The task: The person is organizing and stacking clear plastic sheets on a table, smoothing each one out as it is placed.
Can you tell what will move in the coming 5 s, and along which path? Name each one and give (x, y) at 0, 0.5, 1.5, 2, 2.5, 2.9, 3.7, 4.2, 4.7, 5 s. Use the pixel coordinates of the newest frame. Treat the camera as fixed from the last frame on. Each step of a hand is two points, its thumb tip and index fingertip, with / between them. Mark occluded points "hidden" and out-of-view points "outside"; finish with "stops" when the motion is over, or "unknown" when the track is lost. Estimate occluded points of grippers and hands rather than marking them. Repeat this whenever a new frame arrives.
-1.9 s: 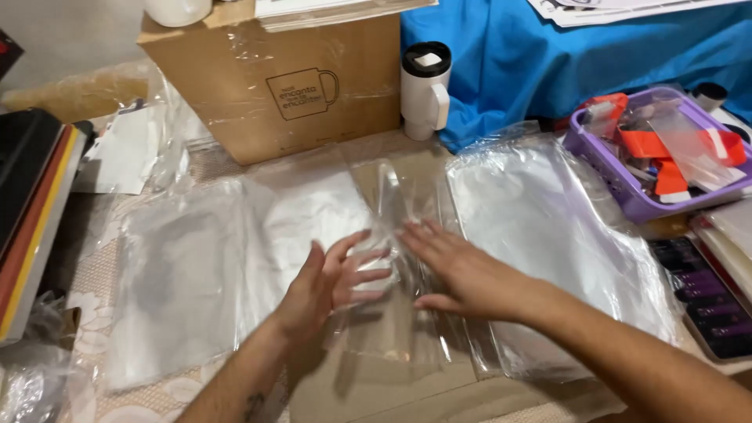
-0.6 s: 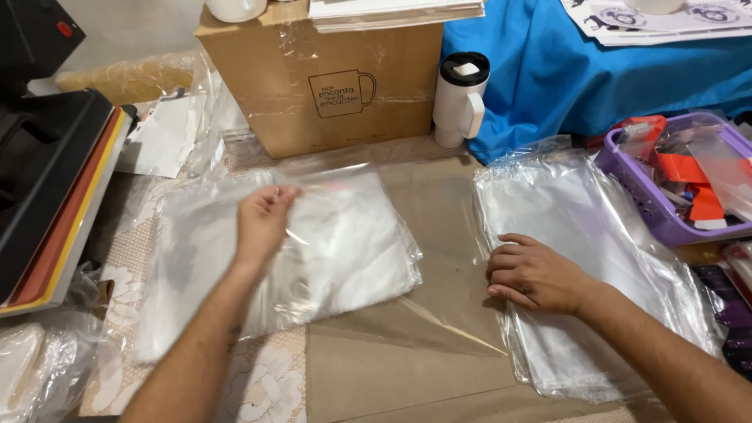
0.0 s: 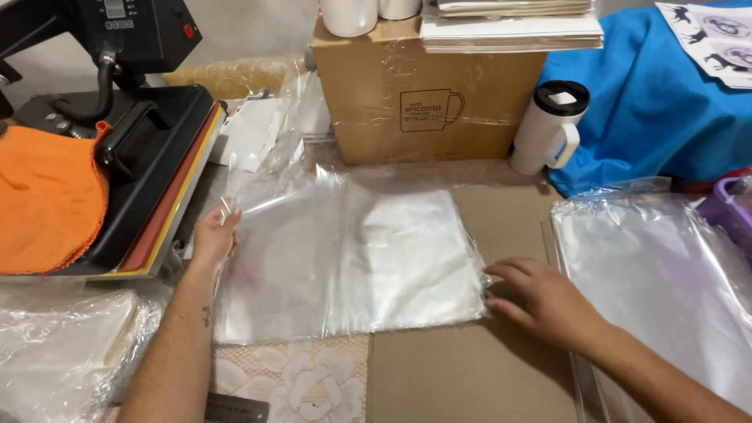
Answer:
clear plastic sheet: (658, 300) (658, 300) (658, 300) (658, 300) (658, 300) (680, 329) (531, 318) (509, 308) (503, 313) (493, 308)
left hand: (240, 213)/(231, 200) (242, 248)/(230, 225) (264, 264)/(226, 247) (337, 279)/(306, 243) outside/(683, 407) outside (457, 208)/(448, 239) (450, 223)/(415, 243) (439, 243)/(428, 246) (427, 254)/(415, 249)
right hand: (489, 303)/(485, 273) (457, 308)/(456, 289) (493, 309)/(486, 277) (519, 303)/(511, 274) (654, 308)/(664, 271) (697, 296)/(709, 264) (498, 353)/(483, 311) (548, 328)/(562, 335) (541, 327)/(565, 341) (552, 324)/(577, 342)

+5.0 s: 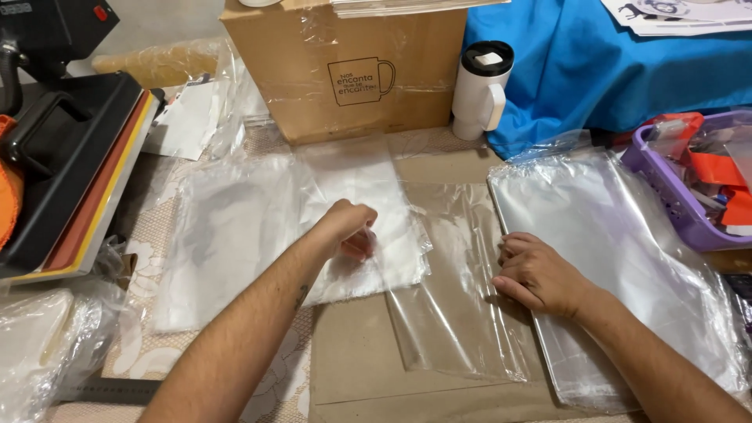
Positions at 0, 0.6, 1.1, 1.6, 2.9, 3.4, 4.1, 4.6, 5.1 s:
clear plastic sheet: (435, 273) (347, 190) (309, 238) (283, 234) (291, 230) (298, 231) (292, 235) (297, 237) (299, 240)
left hand: (371, 226)/(364, 223) (218, 94)/(232, 106) (187, 219)/(196, 226) (192, 263)/(190, 226) (328, 289)/(332, 267) (359, 278)/(374, 252) (350, 286)/(368, 256) (354, 303)/(360, 280) (391, 300)/(436, 261)
right hand: (491, 281)/(518, 297) (505, 272)/(517, 285) (428, 238)/(430, 213) (402, 285)/(392, 280) (432, 223)/(432, 213) (405, 278)/(394, 266) (410, 254)/(404, 249) (436, 233)/(438, 213) (433, 223)/(439, 210)

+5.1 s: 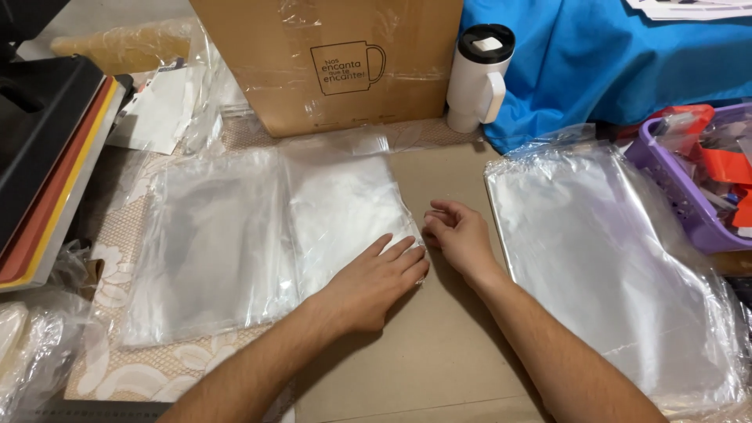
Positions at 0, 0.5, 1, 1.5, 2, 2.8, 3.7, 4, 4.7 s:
clear plastic sheet: (599, 264) (599, 264) (599, 264) (599, 264) (599, 264) (599, 264) (599, 264) (599, 264) (592, 282)
left hand: (383, 302)/(429, 261) (384, 257)/(393, 252) (389, 284)/(391, 260) (382, 266)/(376, 269) (370, 250)/(368, 256) (384, 261)/(382, 265) (535, 358)/(545, 291) (552, 356)/(556, 293) (575, 331)/(565, 300)
right hand: (427, 219)/(432, 204) (418, 222)/(415, 233) (418, 221)/(419, 221) (419, 210)/(428, 198) (410, 272)/(412, 255) (408, 274)/(414, 269) (582, 324)/(668, 318) (584, 325)/(666, 316) (631, 325)/(648, 284)

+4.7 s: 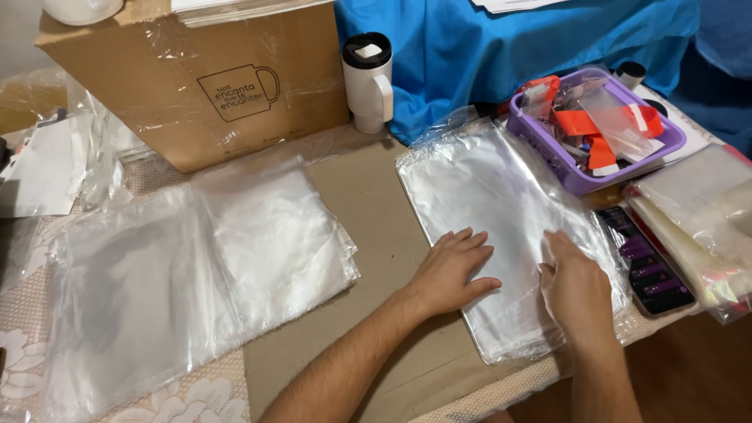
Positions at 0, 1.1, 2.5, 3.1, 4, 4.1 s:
clear plastic sheet: (505, 241) (382, 253) (228, 286) (226, 297) (226, 271) (228, 271)
left hand: (499, 286)/(488, 262) (302, 224)/(308, 221) (28, 272)/(30, 267) (70, 301)/(74, 299) stops
right hand: (543, 269)/(547, 231) (442, 270)/(432, 258) (393, 226)/(410, 229) (306, 216)/(320, 169) (293, 162)/(300, 139) (293, 162)/(300, 140)

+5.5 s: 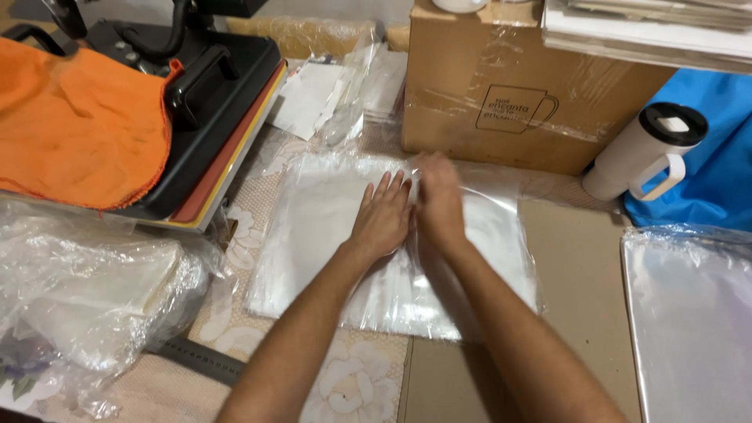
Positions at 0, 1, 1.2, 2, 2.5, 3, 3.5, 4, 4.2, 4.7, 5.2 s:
clear plastic sheet: (699, 329) (699, 329) (699, 329) (699, 329) (699, 329) (699, 329) (699, 329) (712, 389) (724, 389) (670, 367) (690, 390)
left hand: (409, 207)/(410, 181) (329, 201)/(298, 184) (379, 201)/(386, 187) (402, 190)/(388, 168) (330, 180)/(300, 163) (525, 267)/(530, 249) (722, 341)/(688, 281) (730, 323)/(699, 311) (719, 325)/(640, 302) (610, 268)/(573, 274) (591, 308)/(577, 291)
right hand: (421, 179)/(415, 159) (467, 199)/(498, 181) (447, 207)/(458, 168) (406, 199)/(423, 182) (411, 193)/(439, 180) (622, 250)/(631, 223) (707, 322)/(749, 286) (721, 341)/(748, 300) (663, 330)/(679, 285) (574, 316)/(596, 300) (725, 285)/(710, 294)

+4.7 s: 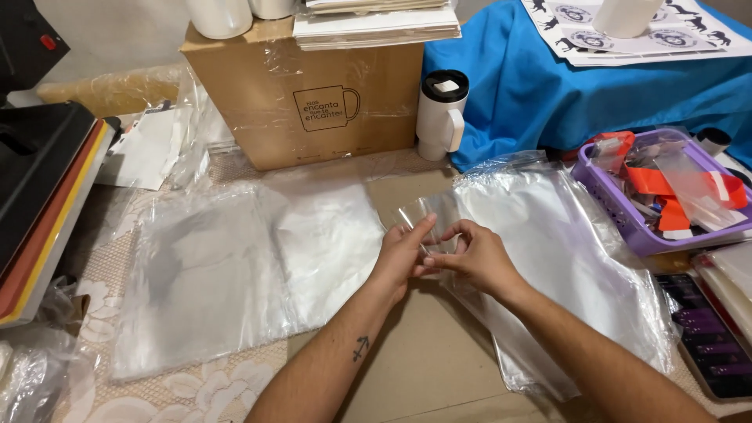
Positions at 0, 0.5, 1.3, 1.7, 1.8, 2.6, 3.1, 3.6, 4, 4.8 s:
clear plastic sheet: (505, 276) (525, 287) (488, 282) (421, 275) (413, 272) (411, 275) (389, 271) (256, 285) (248, 304) (236, 311)
left hand: (433, 213)/(422, 229) (436, 252)/(429, 242) (358, 239)/(365, 228) (371, 248)/(371, 216) (363, 251)/(361, 200) (365, 234)/(362, 236) (322, 209)/(318, 212) (112, 259)/(117, 251) (145, 330)/(151, 332) (119, 328)/(130, 341)
right hand: (428, 263)/(445, 243) (519, 197)/(516, 208) (565, 191)/(557, 198) (459, 174)/(453, 181) (401, 182)/(399, 185) (452, 262)/(466, 269) (463, 263)/(493, 271) (436, 243)/(453, 247) (415, 366)/(393, 303) (409, 325)/(408, 323)

